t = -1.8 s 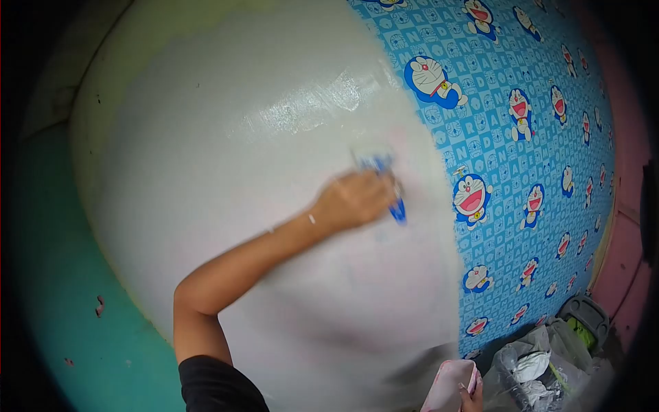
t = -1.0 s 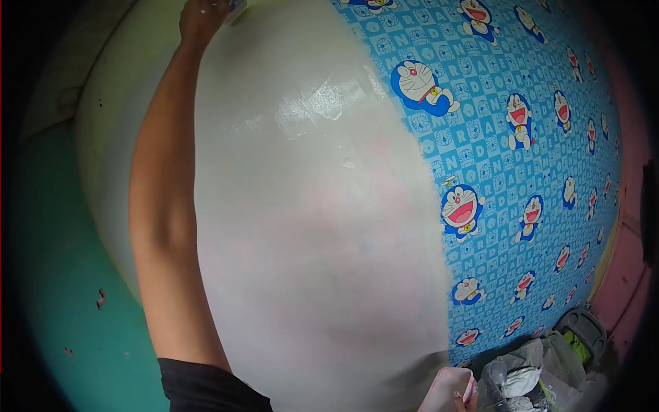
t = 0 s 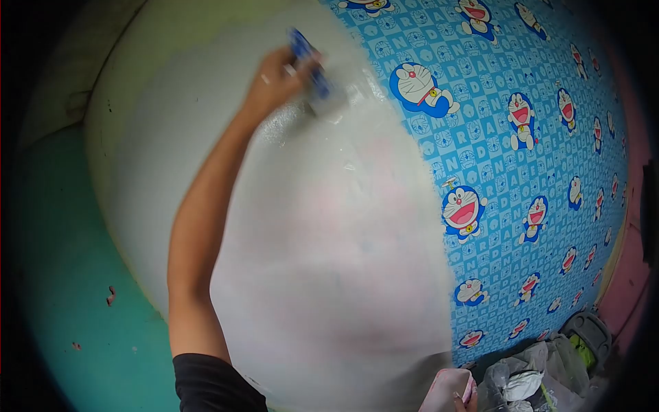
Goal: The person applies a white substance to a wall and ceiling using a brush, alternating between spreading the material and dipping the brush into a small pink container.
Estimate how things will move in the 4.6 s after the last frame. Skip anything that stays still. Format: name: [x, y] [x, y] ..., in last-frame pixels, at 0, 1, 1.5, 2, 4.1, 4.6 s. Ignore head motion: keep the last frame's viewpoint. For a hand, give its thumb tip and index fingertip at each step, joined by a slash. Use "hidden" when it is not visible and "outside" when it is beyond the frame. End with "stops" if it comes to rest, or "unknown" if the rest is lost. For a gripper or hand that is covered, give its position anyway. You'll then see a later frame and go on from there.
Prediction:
blue-handled paintbrush: [314, 74] [406, 171] outside [356, 120] [389, 163] [414, 351]
small pink rectangular container: [448, 393] [462, 394] [461, 396] [461, 399] [460, 407] [443, 404]
left hand: [320, 57]/[313, 61] [404, 181]/[409, 167] outside [347, 145]/[360, 129] [388, 181]/[400, 172] [412, 354]/[412, 347]
right hand: [456, 399]/[469, 385] [469, 396]/[486, 380] unknown

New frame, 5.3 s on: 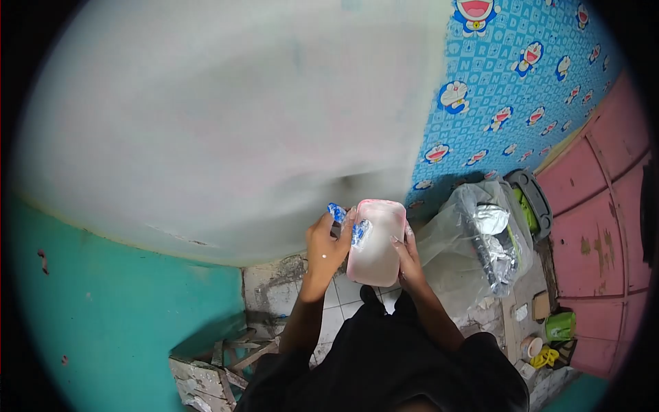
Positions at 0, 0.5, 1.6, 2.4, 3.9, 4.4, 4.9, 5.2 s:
blue-handled paintbrush: [348, 221] [351, 224] [429, 36] hidden hidden [458, 28] hidden hidden
small pink rectangular container: [377, 242] [370, 243] [421, 194] [443, 203] [445, 218] [451, 220] [438, 222] [431, 223]
left hand: [351, 214]/[346, 212] [356, 218]/[347, 221] [413, 46]/[435, 25] unknown
right hand: [393, 240]/[399, 219] [386, 238]/[389, 220] [441, 190]/[441, 175] [462, 199]/[463, 182] [461, 216]/[465, 197] [466, 218]/[470, 197] [454, 219]/[456, 197] [447, 220]/[451, 200]

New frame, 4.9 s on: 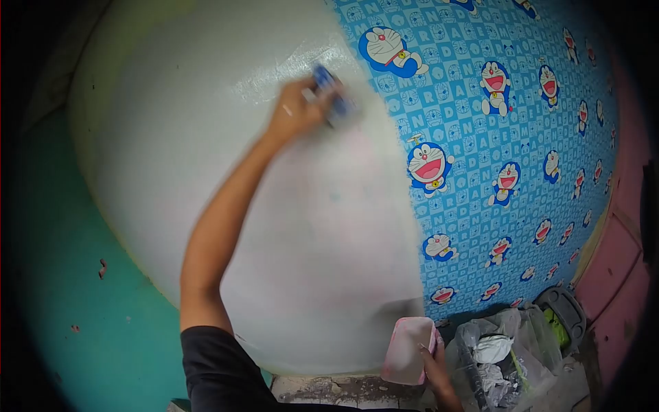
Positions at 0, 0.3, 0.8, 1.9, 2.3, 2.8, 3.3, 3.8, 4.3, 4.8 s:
blue-handled paintbrush: [332, 93] [245, 26] [378, 282] [325, 243] [326, 244] [337, 232] [348, 219] [337, 190] [366, 198] [388, 282]
small pink rectangular container: [409, 350] [407, 352] [409, 352] [405, 358] [403, 357] [403, 361] [416, 364] [423, 364] [435, 364] [445, 360]
left hand: [340, 89]/[333, 89] [251, 22]/[251, 14] [376, 298]/[384, 293] [326, 262]/[333, 257] [326, 252]/[332, 242] [228, 29]/[233, 19] [345, 239]/[354, 233] [337, 199]/[343, 189] [366, 218]/[378, 209] [384, 293]/[390, 282]
right hand: [420, 348]/[433, 331] [418, 349]/[432, 334] [420, 351]/[434, 334] [416, 355]/[429, 339] [413, 353]/[425, 337] [412, 358]/[426, 343] [426, 361]/[439, 347] [434, 360]/[448, 346] [446, 360]/[458, 345] [456, 356]/[465, 342]

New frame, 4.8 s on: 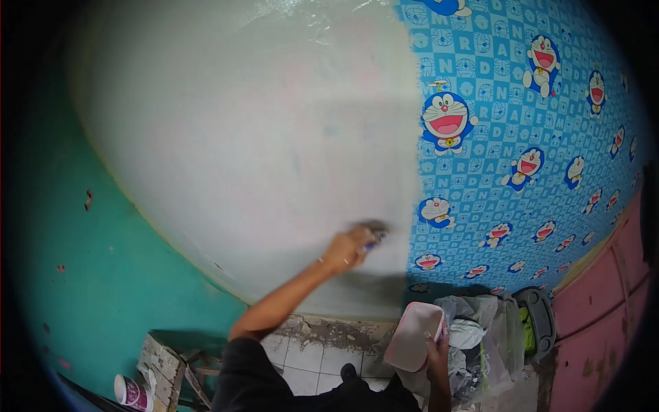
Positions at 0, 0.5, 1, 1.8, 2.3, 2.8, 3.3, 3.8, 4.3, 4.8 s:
blue-handled paintbrush: [374, 239] [237, 39] [321, 212] [219, 81] [222, 79] [330, 273] [279, 163] [264, 66] [364, 270] [345, 296]
small pink rectangular container: [415, 337] [402, 331] [384, 327] [371, 320] [370, 322] [373, 323] [378, 322] [388, 323] [400, 327] [380, 320]
left hand: [367, 249]/[375, 239] [234, 50]/[242, 35] [319, 239]/[327, 230] [220, 85]/[226, 75] [225, 97]/[229, 81] [328, 290]/[337, 279] [270, 173]/[280, 153] [263, 86]/[277, 65] [364, 287]/[370, 281] [339, 296]/[338, 292]
right hand: [427, 336]/[440, 322] [416, 331]/[430, 315] [396, 328]/[414, 313] [382, 320]/[399, 305] [381, 323]/[398, 309] [384, 324]/[401, 310] [389, 323]/[403, 308] [399, 323]/[413, 309] [412, 327]/[425, 313] [392, 319]/[402, 308]

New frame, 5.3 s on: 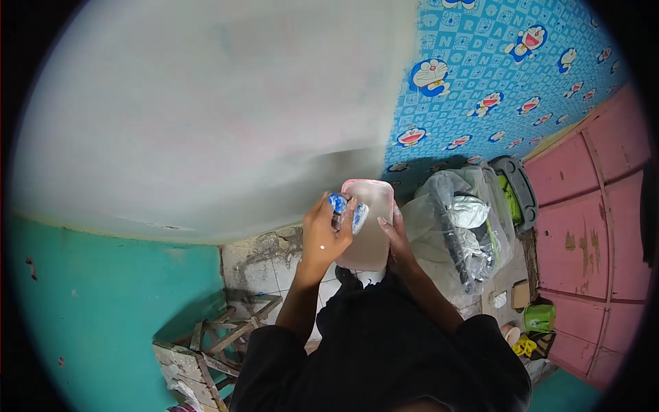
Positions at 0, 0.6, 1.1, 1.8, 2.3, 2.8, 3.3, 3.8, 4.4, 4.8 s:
blue-handled paintbrush: [348, 209] [335, 211] [346, 224] [387, 157] [376, 91] [372, 180] [434, 38] hidden [369, 161] [359, 170]
small pink rectangular container: [366, 225] [358, 225] [394, 210] [437, 199] [458, 212] [457, 211] [451, 212] [449, 215] [448, 216] [431, 219]
left hand: [350, 204]/[346, 201] [337, 206]/[332, 204] [320, 236]/[326, 228] [381, 182]/[381, 182] [387, 118]/[383, 116] [375, 187]/[379, 189] [421, 38]/[433, 44] unknown
right hand: [380, 221]/[386, 200] [375, 223]/[381, 202] [414, 212]/[420, 193] [456, 202]/[459, 186] [478, 216]/[477, 201] [476, 214]/[480, 200] [468, 215]/[472, 199] [466, 218]/[470, 200] [466, 219]/[471, 202] [449, 222]/[453, 204]

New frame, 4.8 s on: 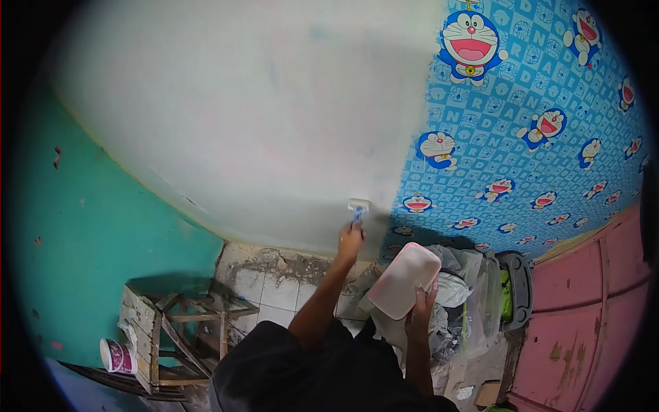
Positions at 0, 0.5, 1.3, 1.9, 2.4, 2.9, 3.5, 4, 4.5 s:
blue-handled paintbrush: [356, 216] [337, 131] [349, 219] [292, 53] [338, 183] [318, 186] [300, 120] [326, 205] [272, 101]
left hand: [358, 222]/[364, 228] [334, 157]/[347, 155] [348, 225]/[353, 229] [286, 71]/[312, 70] [334, 206]/[342, 214] [314, 189]/[324, 196] [296, 147]/[306, 151] [322, 213]/[329, 216] [267, 128]/[290, 130]

